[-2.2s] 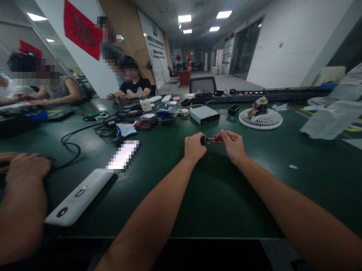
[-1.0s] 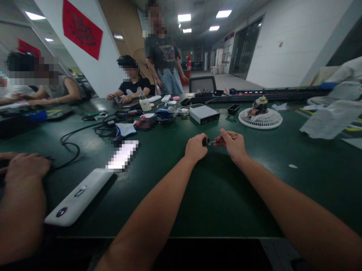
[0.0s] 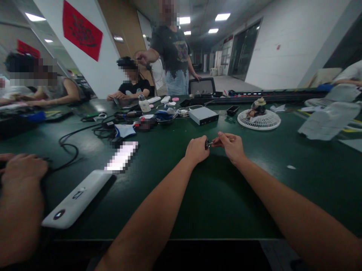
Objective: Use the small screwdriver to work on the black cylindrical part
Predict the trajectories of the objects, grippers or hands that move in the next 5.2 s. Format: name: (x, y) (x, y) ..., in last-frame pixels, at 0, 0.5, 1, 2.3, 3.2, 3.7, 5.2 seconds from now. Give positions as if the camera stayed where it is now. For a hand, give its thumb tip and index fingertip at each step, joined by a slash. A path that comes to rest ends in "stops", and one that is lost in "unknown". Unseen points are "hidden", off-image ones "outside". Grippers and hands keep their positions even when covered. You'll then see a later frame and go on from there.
small screwdriver: (219, 141) (219, 140) (220, 143) (227, 137) (226, 140) (224, 140) (219, 140)
left hand: (207, 146)/(208, 144) (205, 146)/(206, 144) (206, 145)/(206, 143) (208, 145)/(208, 139) (208, 146)/(212, 141) (211, 145)/(213, 139) (203, 145)/(205, 139)
right hand: (219, 132)/(217, 141) (221, 130)/(218, 138) (215, 135)/(214, 142) (216, 140)/(218, 140) (216, 140)/(218, 142) (216, 138)/(216, 139) (218, 133)/(214, 140)

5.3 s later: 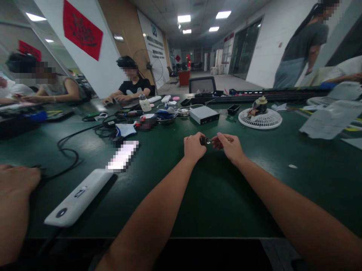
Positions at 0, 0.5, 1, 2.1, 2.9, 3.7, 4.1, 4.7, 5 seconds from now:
small screwdriver: (219, 140) (225, 137) hidden (221, 143) (220, 137) (222, 138) stops
small round metal cap: (208, 142) (215, 152) hidden hidden hidden hidden hidden hidden hidden
left hand: (202, 145)/(205, 139) (202, 144)/(204, 137) (204, 138)/(200, 133) (198, 143)/(197, 134) (198, 139)/(205, 130) (202, 143)/(207, 131) (211, 141)/(208, 134) (212, 143)/(210, 136) (213, 145)/(212, 139)
right hand: (217, 133)/(213, 139) (222, 130)/(218, 136) (211, 147)/(211, 145) (213, 143)/(213, 140) (213, 139)/(214, 136) (215, 136)/(214, 133) (218, 133)/(218, 131) (213, 140)/(220, 135) (213, 140)/(219, 137)

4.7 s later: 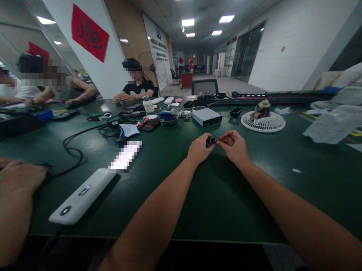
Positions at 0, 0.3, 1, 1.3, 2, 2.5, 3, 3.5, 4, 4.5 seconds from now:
black cylindrical part: (210, 141) (212, 144) (211, 142) (202, 138) (206, 140) stops
small screwdriver: (228, 139) (227, 140) (222, 142) stops
left hand: (215, 145)/(213, 138) (216, 147)/(215, 141) (216, 146)/(212, 139) (208, 140)/(203, 137) (211, 143)/(208, 138) stops
right hand: (217, 142)/(223, 138) (216, 142)/(222, 139) (220, 135)/(219, 138) (234, 130)/(219, 141) (228, 131)/(217, 141) (228, 131)/(218, 143) (227, 132)/(217, 144) stops

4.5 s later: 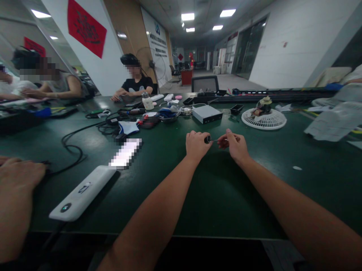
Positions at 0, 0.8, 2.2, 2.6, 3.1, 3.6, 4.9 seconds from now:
right hand: (226, 129)/(219, 141) (221, 132)/(216, 143) (217, 140)/(217, 139) (214, 143)/(216, 140) (216, 143)/(217, 142) (216, 138)/(218, 141) (231, 128)/(221, 139)

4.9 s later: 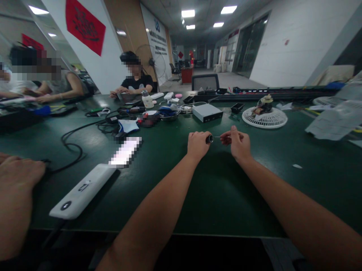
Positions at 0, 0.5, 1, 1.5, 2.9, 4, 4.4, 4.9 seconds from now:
left hand: (209, 140)/(211, 137) (208, 140)/(211, 137) (208, 140)/(211, 137) (207, 139)/(211, 138) (212, 138)/(209, 134) (216, 143)/(215, 137) stops
right hand: (231, 126)/(221, 138) (229, 127)/(220, 138) (226, 129)/(219, 140) (225, 129)/(218, 140) (218, 137)/(219, 137) (218, 138)/(225, 134) (220, 138)/(227, 134) (220, 133)/(227, 135)

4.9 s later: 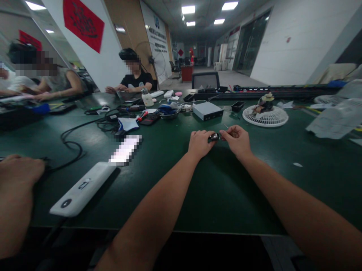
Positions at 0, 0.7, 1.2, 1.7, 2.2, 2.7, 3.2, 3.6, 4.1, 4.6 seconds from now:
small screwdriver: (231, 133) (230, 134) (231, 134) (229, 132) (230, 132) (228, 130) (221, 135) (221, 137) (222, 138) (223, 140)
left hand: (216, 140)/(215, 134) (216, 141)/(215, 135) (217, 141)/(215, 134) (215, 141)/(215, 135) (217, 140)/(216, 134) (214, 140)/(212, 133) (211, 142)/(211, 139) stops
right hand: (220, 131)/(227, 133) (220, 135)/(226, 135) (220, 135)/(226, 133) (220, 138)/(225, 133) (220, 136)/(228, 131) (224, 131)/(227, 131) (213, 139)/(213, 139) (213, 142)/(214, 143) stops

